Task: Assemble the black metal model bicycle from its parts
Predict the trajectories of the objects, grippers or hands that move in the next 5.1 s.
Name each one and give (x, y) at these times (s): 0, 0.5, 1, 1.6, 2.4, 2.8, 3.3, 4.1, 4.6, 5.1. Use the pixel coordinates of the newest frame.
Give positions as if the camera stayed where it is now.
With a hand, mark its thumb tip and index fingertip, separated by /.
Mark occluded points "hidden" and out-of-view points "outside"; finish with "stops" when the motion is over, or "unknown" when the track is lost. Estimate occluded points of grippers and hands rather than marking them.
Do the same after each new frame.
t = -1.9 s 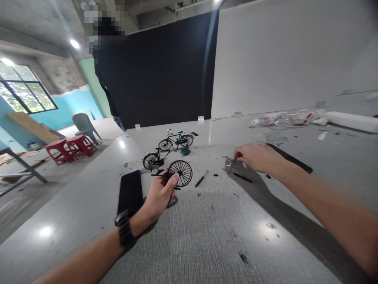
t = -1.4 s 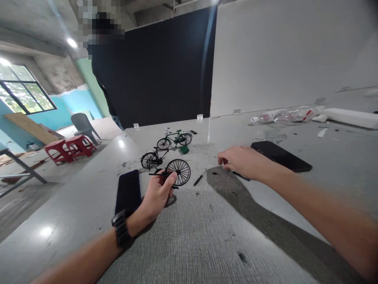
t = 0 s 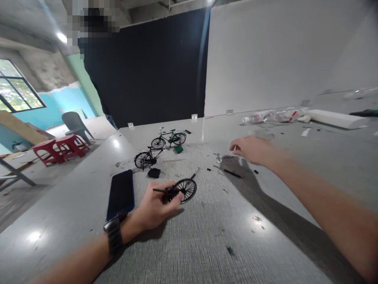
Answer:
black model bicycle wheel with fork: (182, 190) (196, 222) (198, 226) (197, 223) (196, 223) (193, 224) (194, 224) (196, 223) (191, 218) (190, 216)
left hand: (181, 194)/(174, 203) (188, 228)/(183, 232) (191, 231)/(180, 231) (189, 230)/(180, 229) (190, 232)/(181, 229) (189, 234)/(177, 229) (188, 233)/(178, 230) (187, 228)/(180, 231) (185, 222)/(177, 228) (185, 222)/(180, 225)
right hand: (233, 151)/(233, 153) (218, 150)/(216, 152) (164, 187)/(159, 176) (180, 175)/(180, 170) (173, 166)/(168, 164) (157, 164)/(155, 165) (182, 146)/(180, 150) (188, 166)/(182, 170) (186, 165)/(182, 166) (187, 160)/(184, 160)

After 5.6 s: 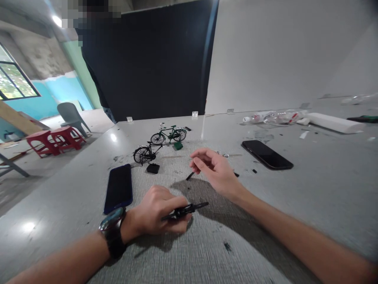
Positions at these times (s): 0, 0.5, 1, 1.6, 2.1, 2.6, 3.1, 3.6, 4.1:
black model bicycle wheel with fork: (191, 208) (191, 209) (191, 209) (181, 184) (176, 175) (173, 173) (171, 170) (172, 172) (174, 173)
left hand: (186, 213)/(183, 218) (187, 214)/(182, 218) (187, 214)/(182, 219) (180, 189)/(171, 197) (175, 178)/(172, 185) (173, 175)/(172, 180) (170, 170)/(166, 180) (173, 172)/(169, 181) (174, 175)/(173, 179)
right hand: (195, 158)/(191, 159) (194, 159)/(191, 158) (195, 158)/(192, 155) (194, 159)/(192, 160) (194, 159)/(191, 159) (193, 160)/(189, 163) (187, 168)/(188, 172) (179, 178)/(184, 180) (178, 180)/(184, 184)

